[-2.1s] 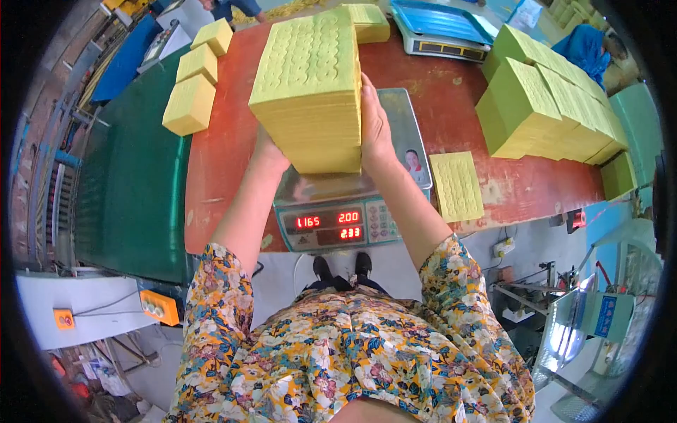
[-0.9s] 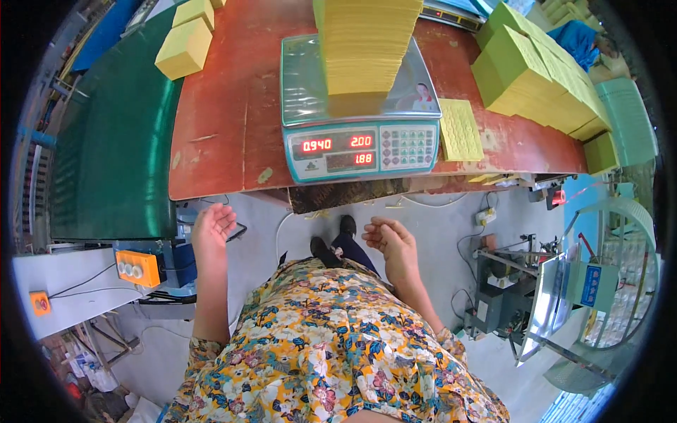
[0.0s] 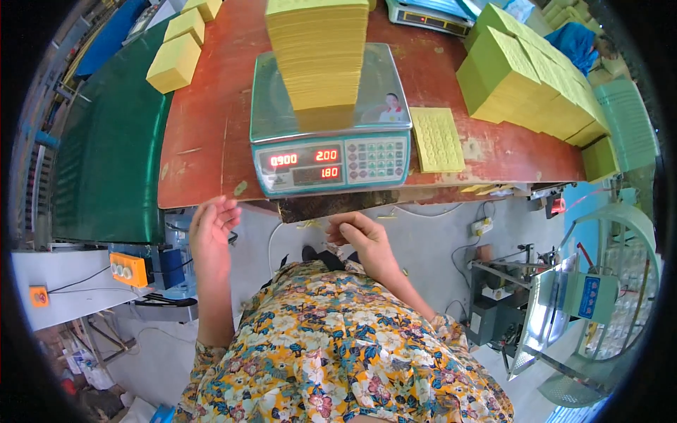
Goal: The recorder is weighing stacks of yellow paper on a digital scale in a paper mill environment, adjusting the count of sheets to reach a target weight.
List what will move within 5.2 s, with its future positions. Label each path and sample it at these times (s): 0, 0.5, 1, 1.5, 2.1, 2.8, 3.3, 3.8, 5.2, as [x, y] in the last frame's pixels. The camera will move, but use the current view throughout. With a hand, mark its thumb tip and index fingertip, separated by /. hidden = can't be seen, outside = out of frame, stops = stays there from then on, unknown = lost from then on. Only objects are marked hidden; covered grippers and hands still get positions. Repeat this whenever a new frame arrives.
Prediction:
left hand: [209, 206]/[221, 200] [313, 163]/[327, 162] [332, 153]/[345, 152] [405, 198]/[412, 162] [429, 258]/[440, 253] [436, 237]/[429, 230] [441, 246]/[433, 242] [399, 247]/[388, 233] [340, 209]/[328, 217]
right hand: [343, 225]/[332, 222] [413, 202]/[401, 202] [422, 155]/[410, 153] unknown

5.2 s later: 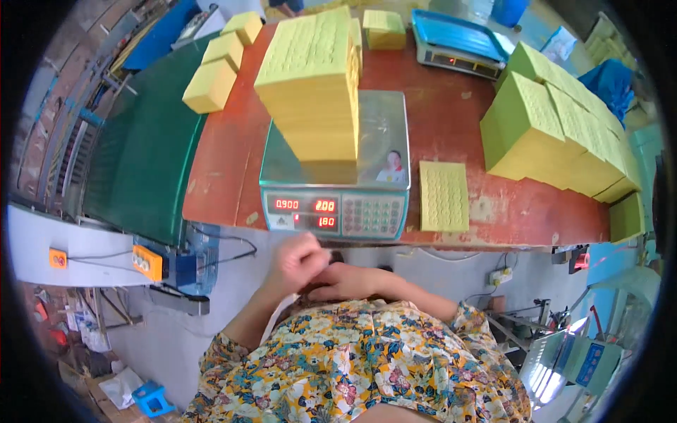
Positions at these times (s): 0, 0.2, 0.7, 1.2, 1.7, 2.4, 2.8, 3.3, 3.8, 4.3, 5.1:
tall yellow paper stack: [312, 90] [312, 90] [325, 86] [341, 110] [347, 112] [485, 170] [568, 213] [586, 222] [599, 231] [620, 225] [620, 216]
left hand: [327, 256]/[315, 261] [251, 144]/[266, 139] [302, 101]/[317, 95] [300, 117]/[323, 109] [298, 74]/[323, 74] [449, 146]/[459, 155] [566, 210]/[559, 195] [580, 235]/[606, 221] [586, 232]/[610, 232] [612, 224]/[631, 224] [597, 223]/[600, 214]
right hand: [314, 299]/[305, 292] [354, 195]/[339, 194] [376, 108]/[369, 97] [388, 156]/[386, 140] [378, 201]/[368, 195] [469, 242]/[452, 220] [548, 260]/[539, 246] [543, 272]/[541, 263] [560, 262]/[558, 254] [592, 251]/[589, 247] [582, 228]/[581, 225]

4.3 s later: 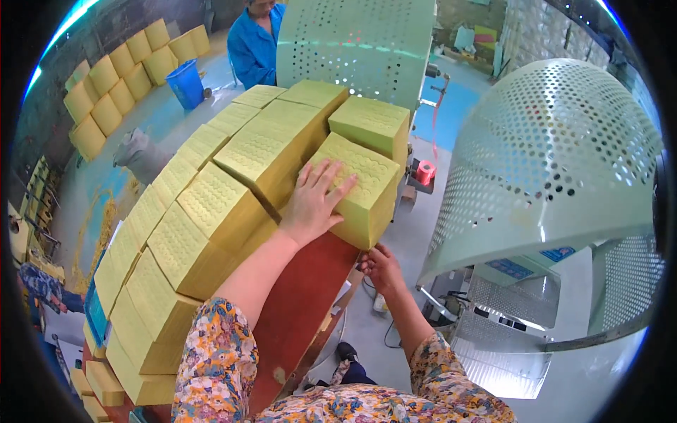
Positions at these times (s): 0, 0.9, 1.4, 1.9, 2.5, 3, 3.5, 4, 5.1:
tall yellow paper stack: [354, 190] [346, 179] stops
left hand: [338, 219]/[353, 179] [308, 271]/[301, 258] outside unknown
right hand: [371, 249]/[367, 244] [323, 269]/[320, 267] outside outside outside unknown

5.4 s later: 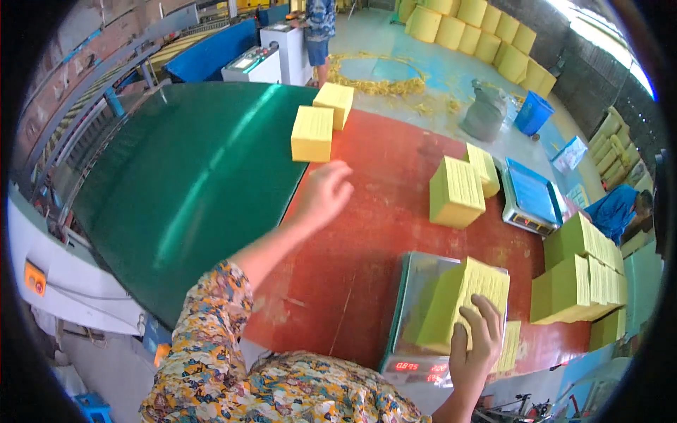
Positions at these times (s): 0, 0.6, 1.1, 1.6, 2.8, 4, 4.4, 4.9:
short yellow paper stack: [465, 307] [463, 310] [470, 298] [470, 298] [470, 298] [453, 332] [456, 322] [468, 324]
short yellow paper stack: [312, 133] [327, 167] [319, 323] [313, 315] [465, 351] [494, 300] [492, 285] [500, 285]
left hand: [347, 187]/[346, 171] [328, 156]/[335, 147] [321, 313]/[351, 290] [284, 334]/[282, 315] [388, 368]/[394, 334] [474, 273]/[458, 262] [444, 279]/[445, 267] [439, 297]/[437, 280]
right hand: [465, 328]/[470, 314] [462, 316]/[465, 301] [424, 332]/[429, 310] [317, 313]/[338, 283] [489, 357]/[479, 328] [503, 296]/[493, 284] [514, 292]/[501, 266] [489, 333]/[482, 315]

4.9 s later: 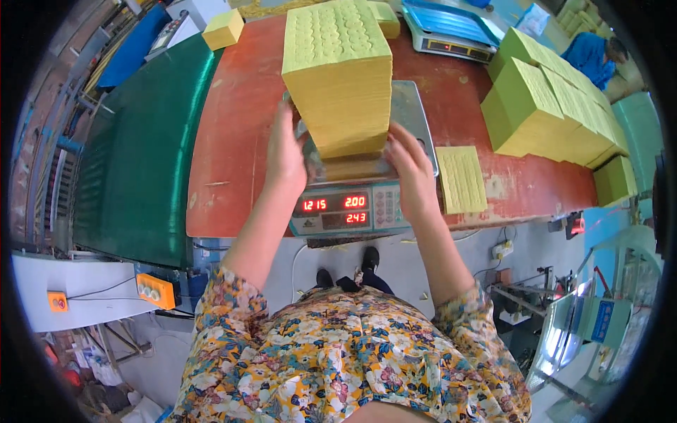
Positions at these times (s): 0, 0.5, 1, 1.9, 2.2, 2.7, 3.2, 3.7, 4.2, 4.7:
thin bunch of yellow sheets: hidden hidden hidden hidden [336, 30] [354, 39] [378, 141] [447, 193] [472, 207] [471, 174]
left hand: [286, 107]/[297, 100] [284, 258]/[294, 264] [272, 259]/[282, 265] [325, 73]/[329, 53] [324, 70]/[323, 60] [332, 82]/[337, 78] [375, 193]/[365, 147] [432, 196]/[432, 192] [431, 189]/[421, 165] [451, 191]/[439, 171]
right hand: [397, 143]/[386, 129] [341, 277]/[330, 274] [315, 280]/[305, 278] [371, 229]/[359, 231] [376, 223]/[365, 226] [378, 207]/[363, 207] [401, 191]/[401, 165] [472, 227]/[473, 217] [491, 232]/[493, 222] [483, 195]/[483, 192]

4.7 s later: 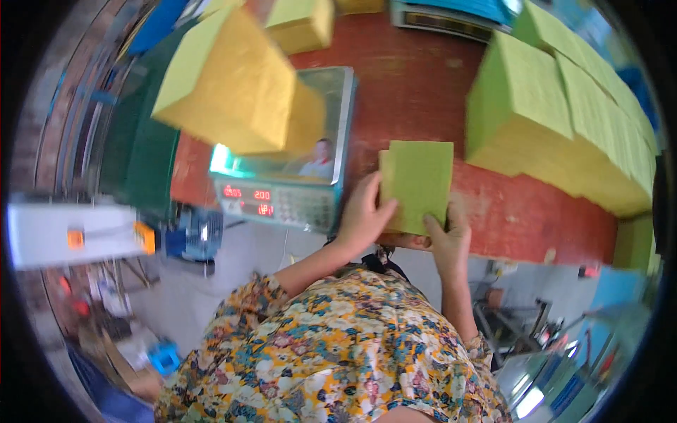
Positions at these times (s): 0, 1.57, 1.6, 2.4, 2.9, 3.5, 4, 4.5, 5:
short yellow paper stack: [260, 108] [275, 163] [272, 166] [306, 167] [507, 250] [603, 259] [618, 238] stops
short yellow paper stack: [206, 79] [262, 92] [264, 94] [283, 100] [534, 224] [631, 244] [640, 239] stops
left hand: [388, 201]/[381, 174] [249, 103]/[271, 91] [247, 106]/[271, 94] [215, 84]/[268, 81] [526, 216]/[522, 210] [628, 241]/[614, 235] [629, 268]/[623, 258] [397, 242]/[419, 236] [220, 240]/[238, 238]
right hand: [428, 216]/[431, 212] [312, 153]/[321, 130] [311, 156]/[322, 134] [348, 174]/[349, 161] [517, 264]/[512, 249] [583, 277]/[593, 278] [593, 274]/[603, 270] [486, 226]/[483, 215] [260, 247]/[252, 243]

